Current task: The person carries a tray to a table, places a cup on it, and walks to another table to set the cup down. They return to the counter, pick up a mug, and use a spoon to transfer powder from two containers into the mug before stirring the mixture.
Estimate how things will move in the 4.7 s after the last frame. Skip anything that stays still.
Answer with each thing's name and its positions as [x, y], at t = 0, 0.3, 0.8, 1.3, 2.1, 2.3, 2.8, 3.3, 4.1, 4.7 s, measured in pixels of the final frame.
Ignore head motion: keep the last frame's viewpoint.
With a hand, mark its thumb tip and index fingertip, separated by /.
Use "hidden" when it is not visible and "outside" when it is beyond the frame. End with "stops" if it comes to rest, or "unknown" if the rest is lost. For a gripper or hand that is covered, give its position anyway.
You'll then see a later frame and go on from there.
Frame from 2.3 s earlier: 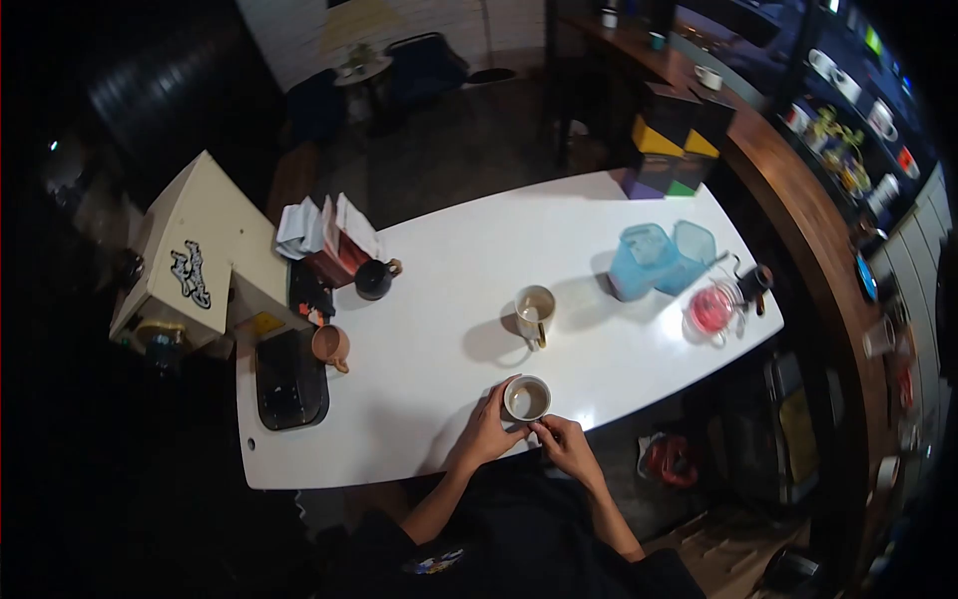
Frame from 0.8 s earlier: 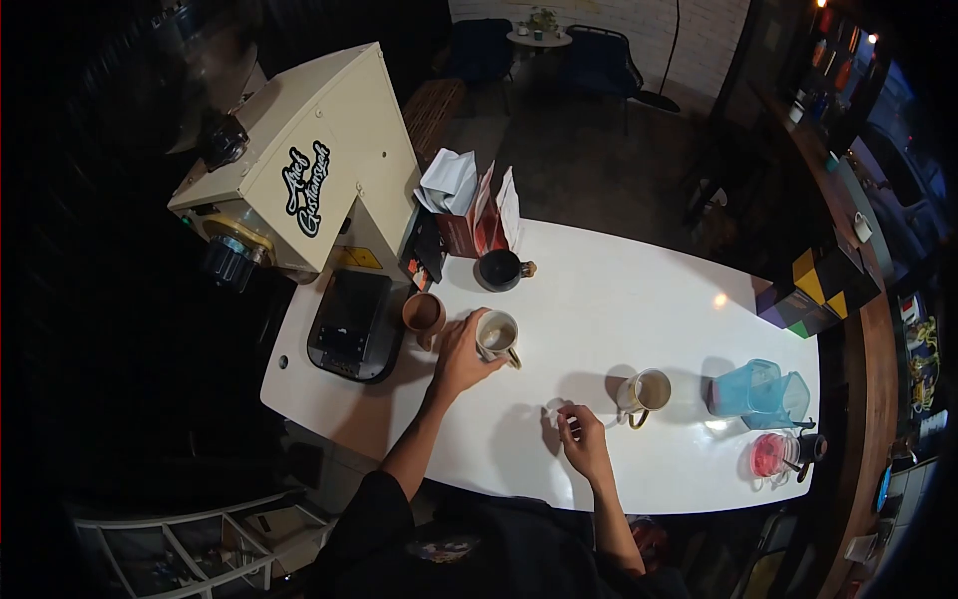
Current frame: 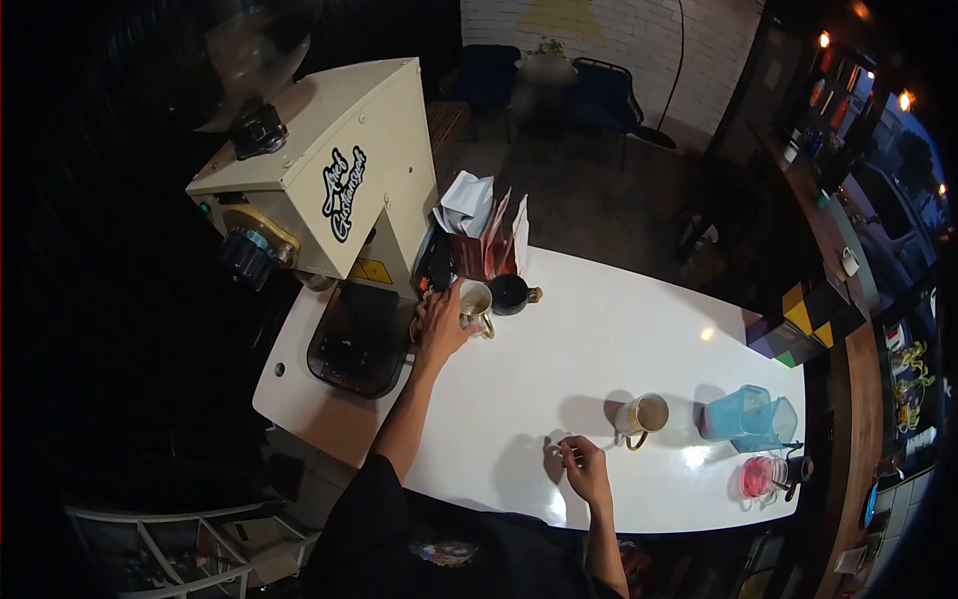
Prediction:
white mug with gold handle: [474, 304] [465, 284] stops
brown ceramic cup: [419, 325] [422, 320] [427, 312] [432, 332] [473, 382] [506, 410] [552, 445] [572, 465] [682, 482] [711, 478]
left hand: [478, 325]/[461, 278] [465, 310]/[450, 269] [463, 311]/[446, 276] [453, 345]/[433, 301] [497, 399]/[471, 350] [526, 430]/[513, 378] [567, 467]/[574, 419] [587, 488]/[599, 443] [687, 501]/[705, 461] [710, 497]/[729, 455]
right hand: [564, 442]/[562, 441] [563, 439]/[561, 439] [568, 437]/[566, 437] [568, 435]/[564, 437] [590, 439]/[588, 447] [638, 444]/[635, 456] [635, 446]/[637, 448] [653, 455]/[656, 451] [785, 457]/[795, 452] [792, 440]/[787, 455]

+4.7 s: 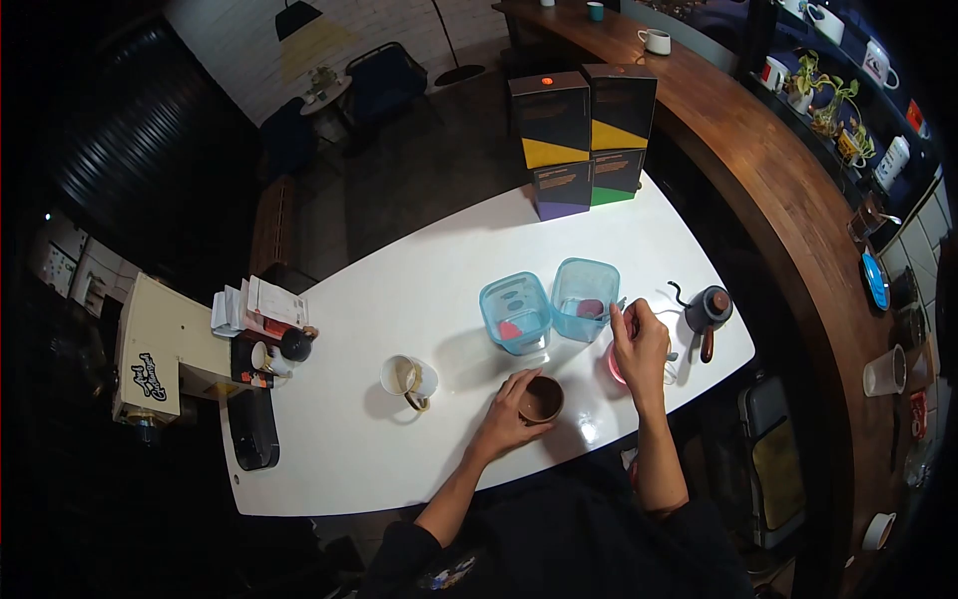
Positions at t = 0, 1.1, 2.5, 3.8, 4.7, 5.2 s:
blue plastic container with purple powder: [584, 298] [593, 298] [595, 326] stops
long metal spoon: [609, 310] [615, 319] [615, 338] [609, 339] [619, 340] [615, 348]
left hand: [552, 421]/[541, 365] [584, 328]/[580, 244] [585, 347]/[600, 292] stops
right hand: [614, 305]/[628, 324] [624, 328]/[621, 305] [618, 348]/[624, 332] [625, 344]/[623, 338] [656, 343]/[649, 340] [653, 357]/[645, 351]

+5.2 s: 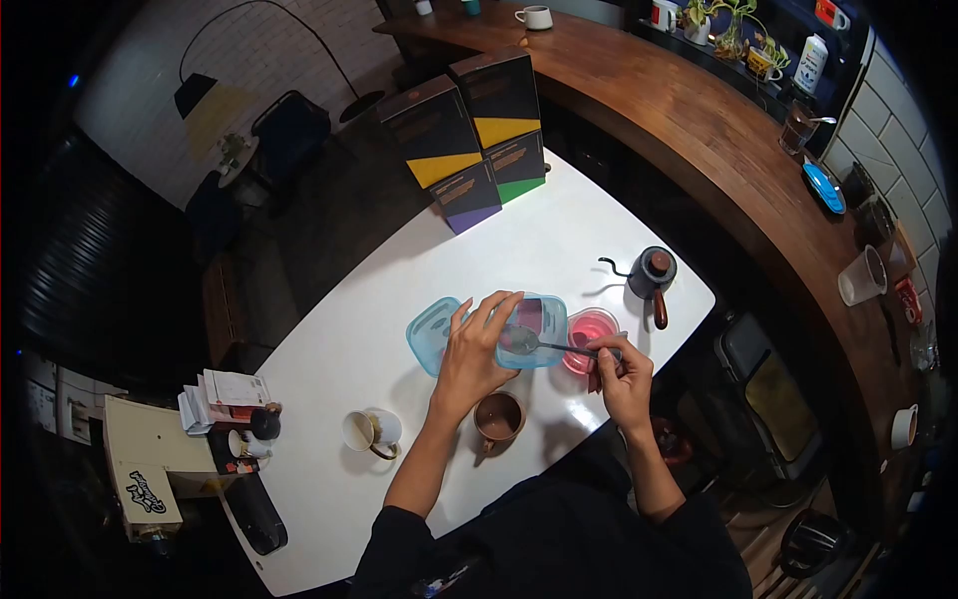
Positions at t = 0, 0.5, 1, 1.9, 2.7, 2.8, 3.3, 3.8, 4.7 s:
brown ceramic cup: [498, 418] [498, 418] [498, 418] [498, 418] [498, 418] [497, 418] [496, 418] [489, 416] [481, 408]
blue plastic container with purple powder: [530, 329] [527, 330] [528, 331] [518, 319] stops
long metal spoon: [557, 347] [556, 349] [569, 338] hidden [552, 378] [543, 387] [517, 408] [539, 386] [539, 312]
left hand: [517, 358]/[522, 290] [517, 363]/[515, 291] [534, 368]/[504, 295] [536, 364]/[487, 286] [487, 434]/[464, 398] [506, 445]/[470, 400] [514, 438]/[477, 388] [507, 434]/[470, 387] [488, 434]/[458, 389]
right hand: [599, 346]/[589, 341] [601, 345]/[590, 343] [631, 337]/[615, 336] unknown

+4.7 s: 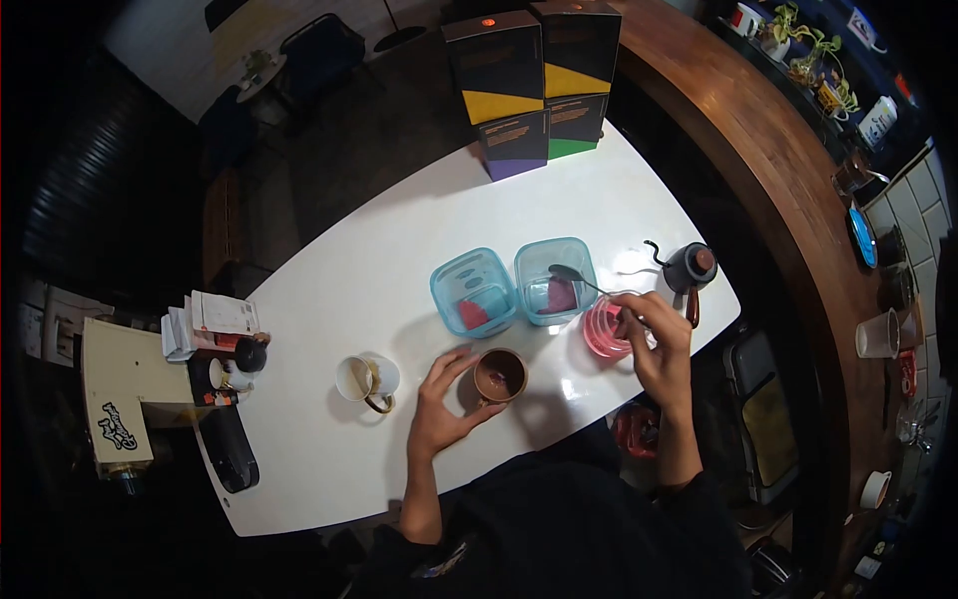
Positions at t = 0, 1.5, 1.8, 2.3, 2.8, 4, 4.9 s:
blue plastic container with purple powder: [555, 280] [574, 316] [573, 316] [566, 312] [554, 279] stops
long metal spoon: [590, 286] [591, 320] [592, 320] [591, 315] [636, 301] [545, 370] [626, 307]
left hand: [501, 405]/[476, 351] [568, 390]/[569, 347] [570, 388]/[569, 345] [566, 382]/[563, 337] [566, 360]/[555, 305] [514, 403]/[470, 347] [522, 397]/[487, 344]
right hand: [628, 314]/[618, 298] [608, 331]/[607, 314] [609, 328]/[609, 316] [626, 322]/[620, 312] [705, 312]/[690, 305] [599, 373]/[589, 366] [714, 314]/[693, 305]

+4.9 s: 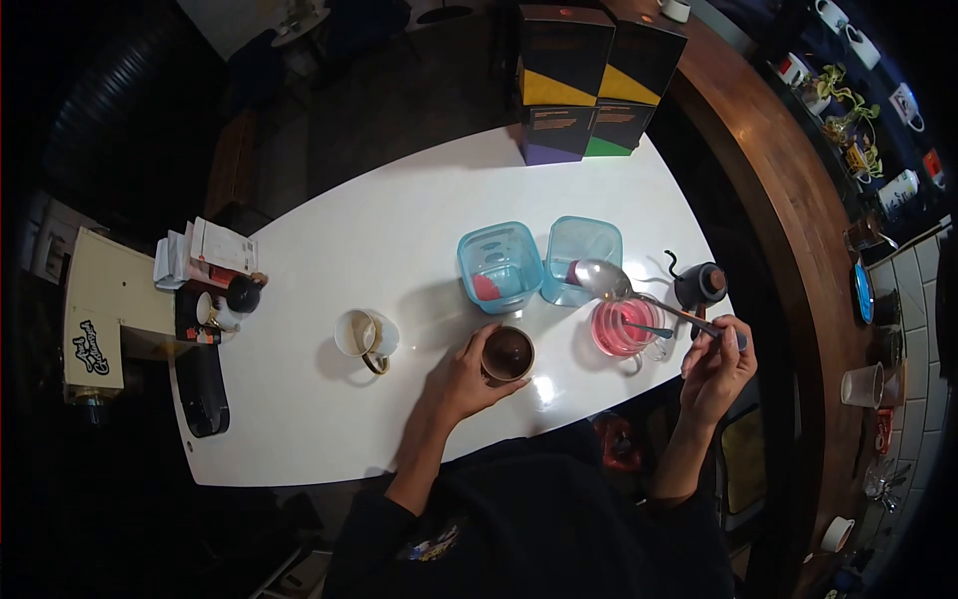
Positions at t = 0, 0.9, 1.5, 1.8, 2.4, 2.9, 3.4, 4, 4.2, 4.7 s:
brown ceramic cup: [506, 355] [512, 359] [527, 358] [524, 364] [502, 398] [494, 407] stops
long metal spoon: [653, 302] [609, 285] stops
black gooseneck kettle: [699, 286] [699, 286] [702, 288] [703, 304] [686, 416] [612, 437] [590, 424] [589, 426] [590, 424] [596, 421]
left hand: [525, 379]/[499, 320] [528, 382]/[505, 322] [537, 379]/[523, 321] [536, 385]/[520, 327] [514, 418]/[508, 358] [505, 427]/[501, 368] stops
right hand: [730, 325]/[712, 314] [680, 294]/[689, 268] [696, 316]/[727, 271] [701, 330]/[732, 290] [674, 442]/[716, 410] [596, 479]/[640, 444] [577, 467]/[606, 427] [575, 471]/[601, 430] [575, 469]/[603, 430] [581, 464]/[609, 428]

